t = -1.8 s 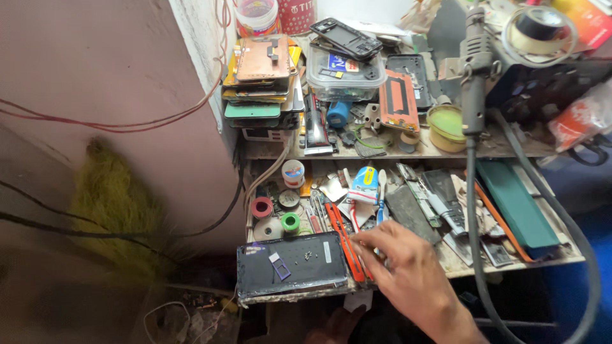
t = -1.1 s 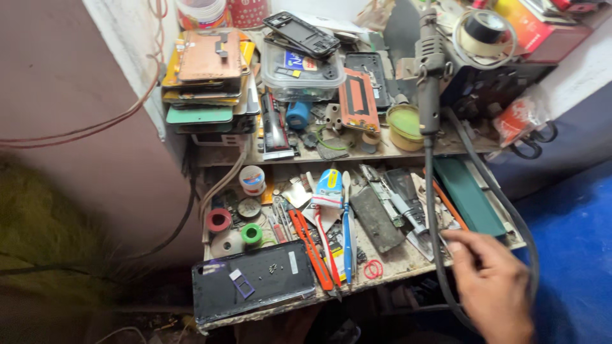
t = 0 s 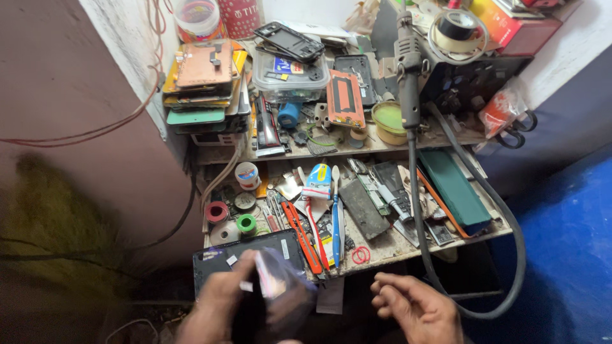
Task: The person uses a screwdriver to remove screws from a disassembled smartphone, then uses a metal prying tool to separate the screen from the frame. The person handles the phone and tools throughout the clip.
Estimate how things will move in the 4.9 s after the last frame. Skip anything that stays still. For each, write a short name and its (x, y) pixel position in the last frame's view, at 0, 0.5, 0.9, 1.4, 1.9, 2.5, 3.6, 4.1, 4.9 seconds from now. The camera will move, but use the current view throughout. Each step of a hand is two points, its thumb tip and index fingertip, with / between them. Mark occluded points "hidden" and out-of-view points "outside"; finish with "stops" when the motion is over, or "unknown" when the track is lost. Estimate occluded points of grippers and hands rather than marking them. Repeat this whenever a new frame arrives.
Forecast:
purple-framed smartphone: (273, 296) (170, 302) (182, 299) (176, 296) (182, 302) (210, 306) (275, 308) stops
phone back cover with SIM tray and screws: (239, 262) (239, 262) (244, 263) (238, 243) (242, 266) stops
green and silver circuit board: (369, 186) (369, 186) (369, 186) (369, 186) (369, 186) (369, 186) (379, 172) (370, 194) (370, 194)
left hand: (269, 295)/(269, 257) (195, 319)/(159, 254) (203, 322)/(172, 254) (196, 313)/(166, 250) (199, 332)/(174, 261) (209, 335)/(200, 265) (260, 322)/(261, 284) (260, 316)/(261, 282) (260, 313)/(260, 280)
right hand: (391, 292)/(382, 280) (306, 277)/(314, 265) (299, 262)/(309, 255) (306, 240)/(314, 236) (302, 263)/(310, 258) (365, 228)/(371, 222) (397, 195)/(400, 196) (411, 215)/(415, 205) (412, 211)/(413, 190)

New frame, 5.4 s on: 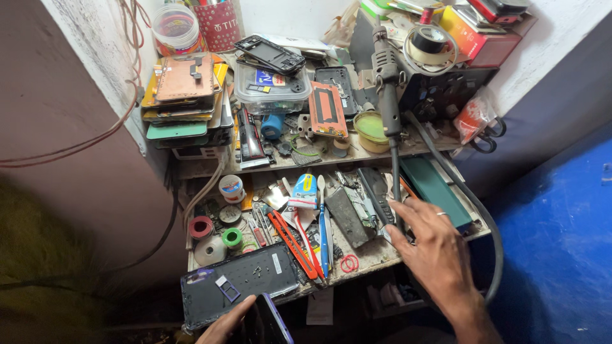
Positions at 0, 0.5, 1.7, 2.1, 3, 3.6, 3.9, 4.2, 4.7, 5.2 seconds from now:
metal prying tool: hidden hidden hidden hidden hidden hidden hidden (474, 227) (481, 262) (521, 282)
orange phone cover: (408, 189) (408, 189) (408, 189) (440, 188) (420, 207) stops
blue and yellow packet: (304, 191) (302, 193) (321, 226) stops
left hand: (254, 336)/(250, 299) (253, 334)/(255, 300) (245, 324)/(252, 300) (245, 323)/(250, 296) (245, 316)/(249, 292) (247, 325)/(250, 295) (250, 329)/(251, 296) (251, 329)/(252, 293) (253, 335)/(248, 292) (250, 327)/(251, 292)
right hand: (388, 229)/(393, 203) (316, 212)/(316, 196) (433, 239)/(445, 198) (460, 218)/(453, 181) (448, 241)/(465, 200) (468, 239)/(473, 234) (463, 236)/(467, 233) (461, 238)/(467, 234) (481, 271)/(489, 275) (549, 308)/(562, 307)

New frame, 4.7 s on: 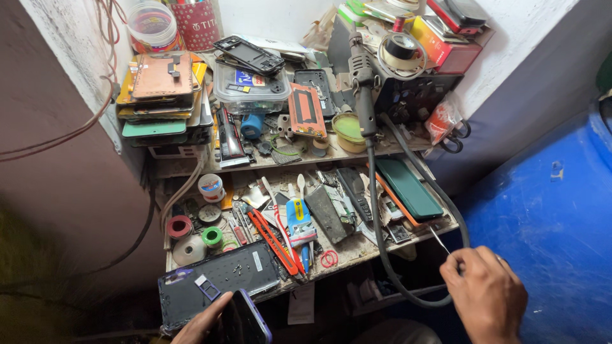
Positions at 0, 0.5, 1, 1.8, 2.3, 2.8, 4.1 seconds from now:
purple-framed smartphone: (246, 319) (244, 323) (261, 326) (259, 328) (256, 325) (256, 327) (293, 333)
metal prying tool: (449, 254) (484, 271) (489, 322) (456, 315) (368, 278) (378, 288) (422, 315)
left hand: (233, 335)/(228, 292) (229, 327)/(231, 292) outside/(238, 290) outside/(236, 285) outside/(230, 284) outside/(232, 287) outside/(268, 297)
right hand: (449, 262)/(456, 265) (508, 294)/(519, 292) (556, 295)/(528, 307) (431, 310)/(420, 312) (329, 293)/(325, 290) (326, 299)/(326, 297) (347, 310)/(350, 306)

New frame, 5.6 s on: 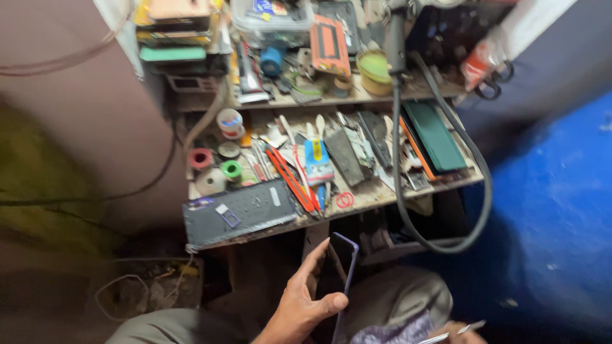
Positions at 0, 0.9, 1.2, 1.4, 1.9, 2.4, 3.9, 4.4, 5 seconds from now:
purple-framed smartphone: (335, 282) (373, 331) outside (363, 339) (364, 333) (363, 339) outside outside outside
metal prying tool: hidden (450, 312) (467, 302) (473, 309) (480, 318) (485, 333) (441, 342) (441, 322) (423, 307)
left hand: (343, 301)/(331, 245) outside/(379, 323) (373, 336)/(381, 330) (368, 329)/(377, 322) (371, 330)/(377, 321) (374, 336)/(378, 326) outside/(357, 342) outside outside

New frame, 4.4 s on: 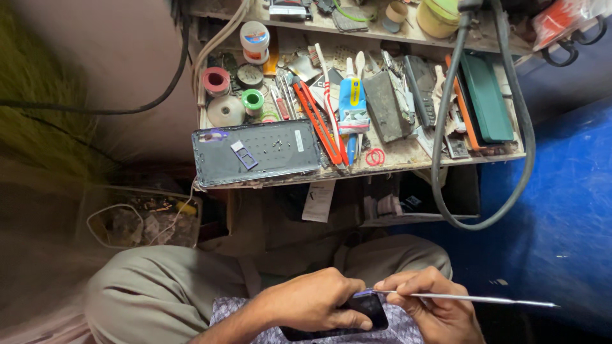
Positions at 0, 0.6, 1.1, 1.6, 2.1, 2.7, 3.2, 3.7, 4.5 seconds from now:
purple-framed smartphone: (344, 315) (337, 317) (333, 319) (339, 336) (353, 317) (344, 303) (345, 307) (339, 311) (334, 310)
metal prying tool: (464, 298) (446, 279) (435, 283) (433, 295) (480, 329) outside outside outside (387, 339)
left hand: (368, 330)/(350, 307) (364, 334)/(341, 310) (361, 335)/(338, 311) outside/(349, 324) (331, 305)/(347, 262) (321, 260)/(327, 262) (324, 264)/(329, 268) (328, 280)/(336, 281) (322, 279)/(338, 289)
right hand: (396, 297)/(404, 291) (391, 297)/(396, 291) (382, 300)/(386, 294) (379, 318)/(384, 314) (410, 321)/(419, 319) (399, 326)/(416, 322) (385, 330)/(400, 323) (368, 328)/(384, 322) (346, 314)/(363, 311)

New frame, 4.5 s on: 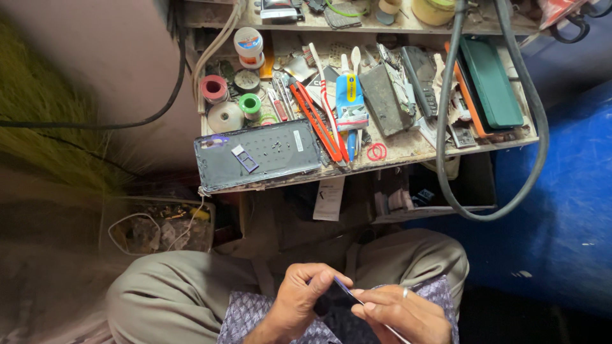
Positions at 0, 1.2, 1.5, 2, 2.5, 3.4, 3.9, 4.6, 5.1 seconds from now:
purple-framed smartphone: (342, 306) (349, 312) (342, 277) (351, 300) (354, 303) (347, 303) (347, 300) (340, 296) (336, 295)
metal prying tool: (394, 333) (456, 309) (423, 309) (424, 303) (439, 295) (478, 308) (463, 322) (450, 305) (435, 289)
left hand: (329, 275)/(346, 285) (326, 266)/(340, 277) (280, 241)/(307, 242) (330, 268)/(357, 286) (327, 263)/(378, 287) (314, 267)/(369, 290) (318, 281)/(366, 284) (309, 280)/(355, 279) (318, 270)/(355, 276)
right hand: (353, 309)/(369, 306) (387, 289)/(397, 282) (397, 294)/(393, 276) (382, 300)/(375, 282) (412, 286)/(401, 261) (415, 293)/(419, 291) (401, 292)/(409, 290) (393, 286)/(398, 284) (383, 275)/(387, 273)

